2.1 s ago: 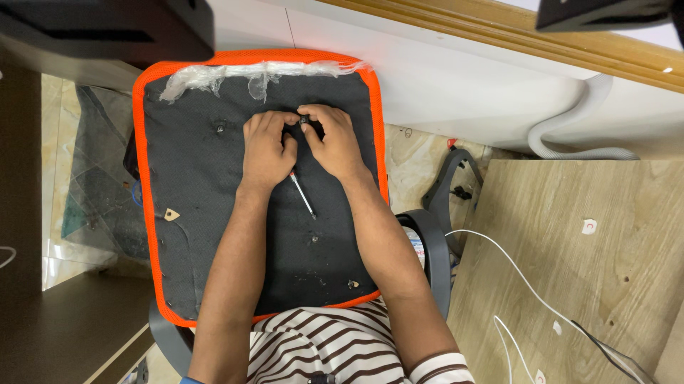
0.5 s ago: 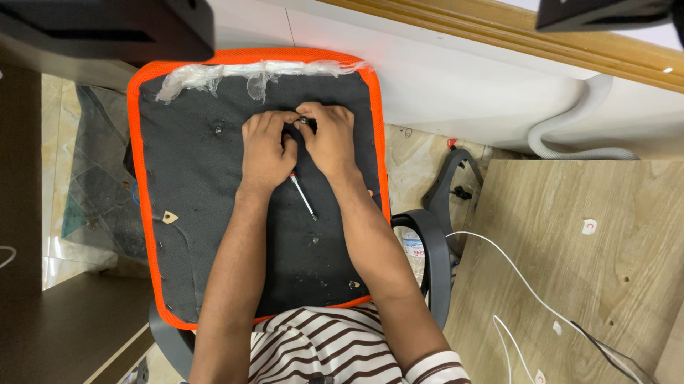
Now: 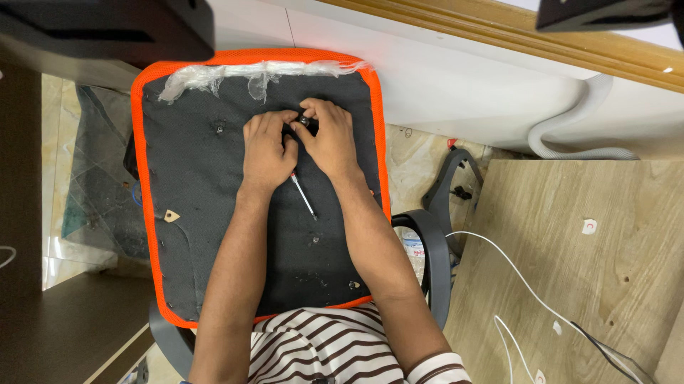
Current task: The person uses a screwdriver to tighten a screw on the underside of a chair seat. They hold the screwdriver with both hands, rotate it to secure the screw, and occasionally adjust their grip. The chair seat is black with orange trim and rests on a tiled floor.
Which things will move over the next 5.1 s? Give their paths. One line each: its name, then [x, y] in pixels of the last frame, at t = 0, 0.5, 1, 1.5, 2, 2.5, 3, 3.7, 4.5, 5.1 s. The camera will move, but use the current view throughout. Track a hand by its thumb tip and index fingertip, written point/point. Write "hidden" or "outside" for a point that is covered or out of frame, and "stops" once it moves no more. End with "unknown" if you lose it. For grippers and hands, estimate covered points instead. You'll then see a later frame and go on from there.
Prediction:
left hand: [288, 140]/[295, 116] [285, 143]/[280, 99] [287, 145]/[285, 97] [290, 146]/[290, 100] [295, 140]/[294, 103] [303, 140]/[301, 115] [301, 139]/[300, 119] [306, 141]/[302, 130] [296, 124]/[290, 114] [298, 124]/[297, 121]
right hand: [296, 126]/[303, 108] [298, 127]/[309, 102] [298, 128]/[310, 97] [307, 126]/[311, 95] [307, 124]/[306, 98] [307, 125]/[307, 111] [305, 128]/[308, 126] [318, 109]/[319, 105] [302, 126]/[299, 115] [299, 129]/[300, 112]

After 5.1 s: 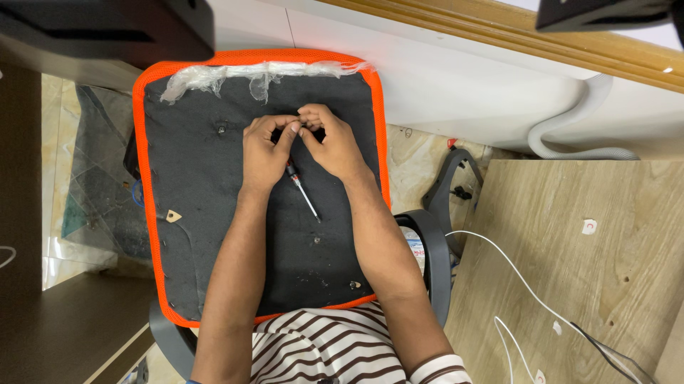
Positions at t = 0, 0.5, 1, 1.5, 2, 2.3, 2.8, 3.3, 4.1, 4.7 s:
small dark screw: [298, 124] [301, 124] [300, 124] [300, 123] [298, 128] [299, 129] [299, 127] [299, 124] [307, 98] [310, 120]
left hand: [298, 124]/[297, 121] [296, 120]/[290, 120] [299, 124]/[296, 122] [296, 127]/[292, 115] [299, 130]/[296, 112] [302, 140]/[299, 116] [301, 127]/[298, 120] [306, 133]/[296, 131] [287, 147]/[295, 118] [284, 147]/[296, 124]
right hand: [299, 129]/[301, 111] [295, 133]/[295, 114] [302, 133]/[297, 115] [303, 127]/[301, 118] [302, 126]/[297, 115] [308, 127]/[304, 118] [298, 135]/[296, 115] [306, 127]/[301, 115] [303, 134]/[300, 110] [310, 122]/[315, 113]

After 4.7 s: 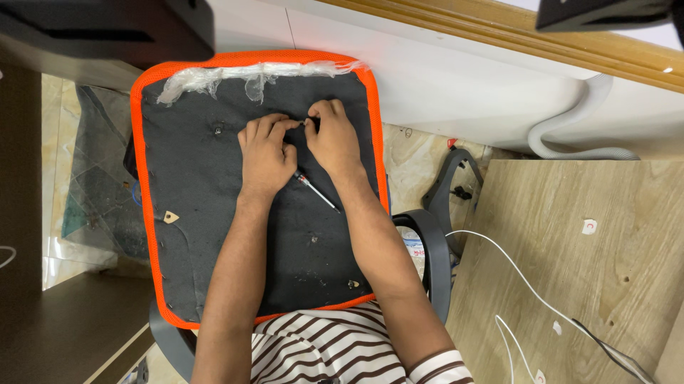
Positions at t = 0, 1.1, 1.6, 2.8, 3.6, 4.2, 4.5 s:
red and black screwdriver: [300, 177] [300, 177] [300, 177] [300, 177] [292, 165] [340, 95] [333, 109]
left hand: [284, 148]/[295, 124] [299, 146]/[299, 123] [302, 140]/[294, 122] [289, 143]/[293, 124] [255, 133]/[240, 99] [307, 125]/[306, 115] [305, 123]/[301, 116]
right hand: [309, 122]/[314, 113] [308, 126]/[305, 112] [304, 126]/[297, 114] [303, 124]/[300, 118] [293, 174]/[292, 167] [325, 108]/[331, 89] [316, 111]/[323, 88]

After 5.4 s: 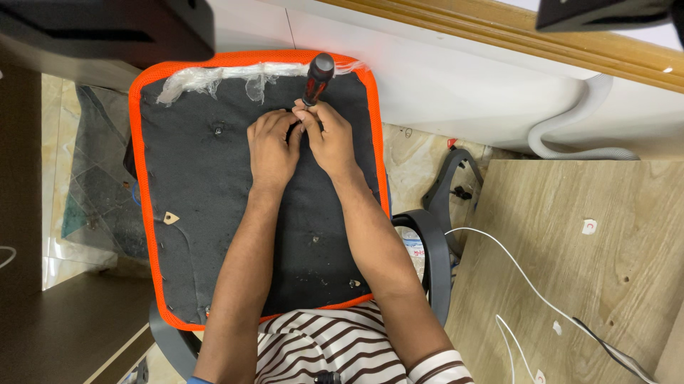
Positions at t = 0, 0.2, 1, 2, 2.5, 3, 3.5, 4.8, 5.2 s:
red and black screwdriver: [313, 91] [305, 99] [306, 90] [336, 88] [336, 92] [337, 94] [336, 97] [336, 98] [329, 98]
right hand: [300, 113]/[299, 104] [295, 115]/[301, 113] [300, 113]/[297, 99] [314, 110]/[320, 101] [316, 109]/[320, 101] [316, 109]/[319, 101] [316, 109]/[318, 100] [313, 114]/[315, 106] [309, 115]/[312, 106]

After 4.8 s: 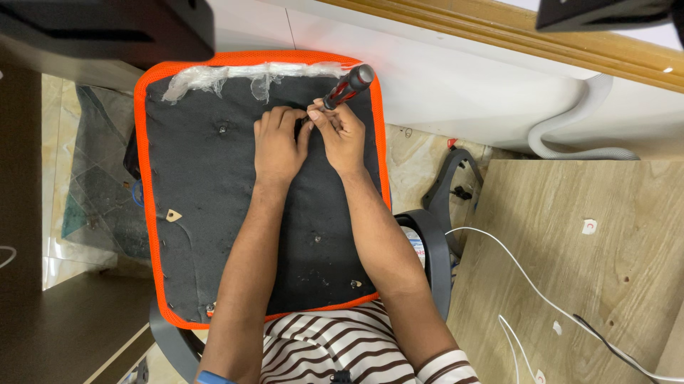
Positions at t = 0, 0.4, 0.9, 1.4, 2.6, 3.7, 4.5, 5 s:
red and black screwdriver: [336, 98] [329, 98] [317, 107] [316, 105] [327, 99] [321, 88] [307, 90] [324, 96]
left hand: [309, 123]/[304, 113] [306, 126]/[303, 114] [297, 136]/[302, 104] [294, 141]/[298, 101] [294, 139]/[297, 106] [294, 136]/[296, 104] [293, 137]/[296, 105] [302, 133]/[297, 105]
right hand: [313, 114]/[315, 106] [309, 115]/[312, 106] [304, 117]/[305, 105] [299, 117]/[309, 109] [305, 116]/[304, 97] [305, 115]/[302, 107] stops

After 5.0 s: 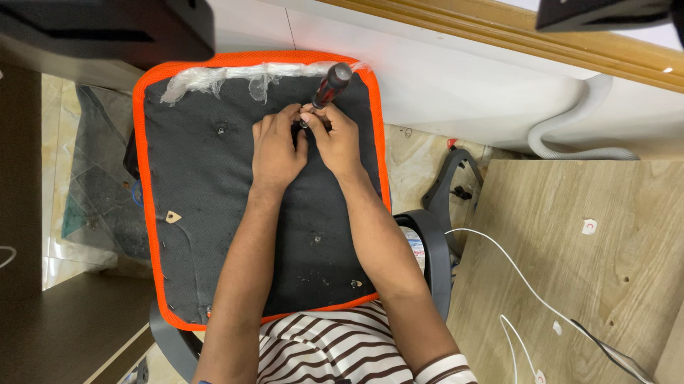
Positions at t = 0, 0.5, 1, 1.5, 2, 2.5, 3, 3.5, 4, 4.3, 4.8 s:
red and black screwdriver: [324, 96] [325, 96] [324, 99] [321, 98] [316, 97] [317, 98] [298, 105] [317, 107] [331, 98] [337, 98] [342, 89]
left hand: [302, 134]/[297, 105] [305, 126]/[297, 117] [302, 128]/[295, 116] [303, 128]/[295, 114] [302, 129]/[294, 115] [302, 127]/[296, 113] [301, 131]/[296, 119] [303, 130]/[296, 118] [308, 128]/[299, 115] [308, 127]/[304, 115] [305, 134]/[306, 108]

